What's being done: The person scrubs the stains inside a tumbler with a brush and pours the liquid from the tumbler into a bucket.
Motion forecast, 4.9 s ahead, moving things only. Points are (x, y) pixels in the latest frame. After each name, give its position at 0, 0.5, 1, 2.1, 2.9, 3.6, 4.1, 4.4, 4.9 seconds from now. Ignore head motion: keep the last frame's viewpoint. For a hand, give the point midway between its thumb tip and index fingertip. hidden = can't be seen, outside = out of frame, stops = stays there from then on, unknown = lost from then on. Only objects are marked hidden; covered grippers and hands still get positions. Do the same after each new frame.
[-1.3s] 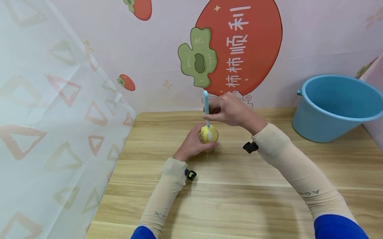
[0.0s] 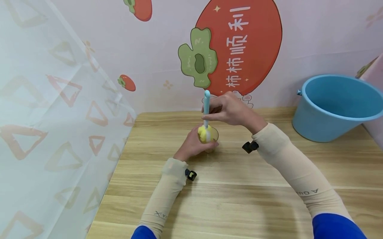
sponge brush with blue handle: (206, 119) (210, 117) (206, 121) (206, 119) (208, 120) (210, 120) (213, 113) stops
right hand: (201, 118) (205, 116) (202, 121) (201, 118) (203, 119) (204, 118) (205, 109) stops

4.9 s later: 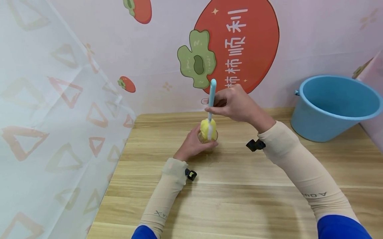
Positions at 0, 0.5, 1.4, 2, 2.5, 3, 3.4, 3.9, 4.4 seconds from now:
sponge brush with blue handle: (211, 112) (211, 115) (228, 109) (252, 121) (254, 141) (254, 153) (255, 156) (254, 156) (257, 156)
right hand: (203, 109) (205, 112) (226, 112) (252, 129) (254, 147) (254, 161) (255, 165) stops

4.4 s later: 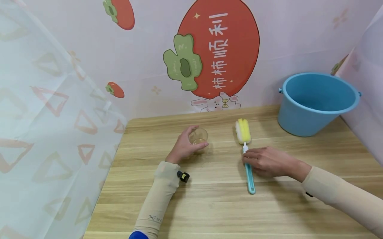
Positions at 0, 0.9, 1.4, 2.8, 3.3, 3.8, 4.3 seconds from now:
blue plastic bucket: (315, 104) (315, 104) (315, 104) hidden hidden hidden (297, 118)
right hand: (245, 165) (302, 91) (340, 63) unknown

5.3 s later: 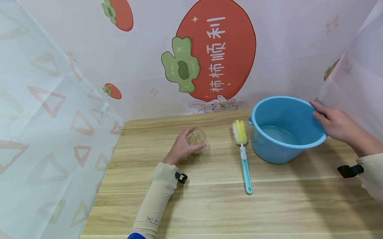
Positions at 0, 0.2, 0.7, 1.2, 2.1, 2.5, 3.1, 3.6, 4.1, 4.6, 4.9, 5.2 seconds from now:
clear glass tumbler: (196, 139) (197, 139) (196, 139) (196, 139) (202, 138) (204, 130) (216, 111) (236, 96) (259, 94) (267, 99) stops
left hand: (198, 136) (198, 136) (198, 137) (198, 137) (204, 135) (208, 126) (223, 109) (243, 97) (264, 94) (274, 100) (276, 103) (278, 105)

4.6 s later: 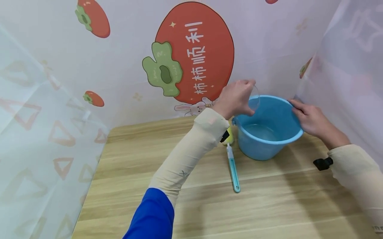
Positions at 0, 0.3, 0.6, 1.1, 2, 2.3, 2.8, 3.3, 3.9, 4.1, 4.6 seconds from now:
clear glass tumbler: (248, 99) (249, 101) (247, 102) (246, 99) (256, 98) (256, 99) (256, 97) (253, 95) (230, 86) (221, 87) (198, 107)
left hand: (254, 100) (256, 102) (258, 104) (266, 99) (271, 111) (269, 115) (274, 106) (271, 92) (238, 84) (227, 86) (203, 104)

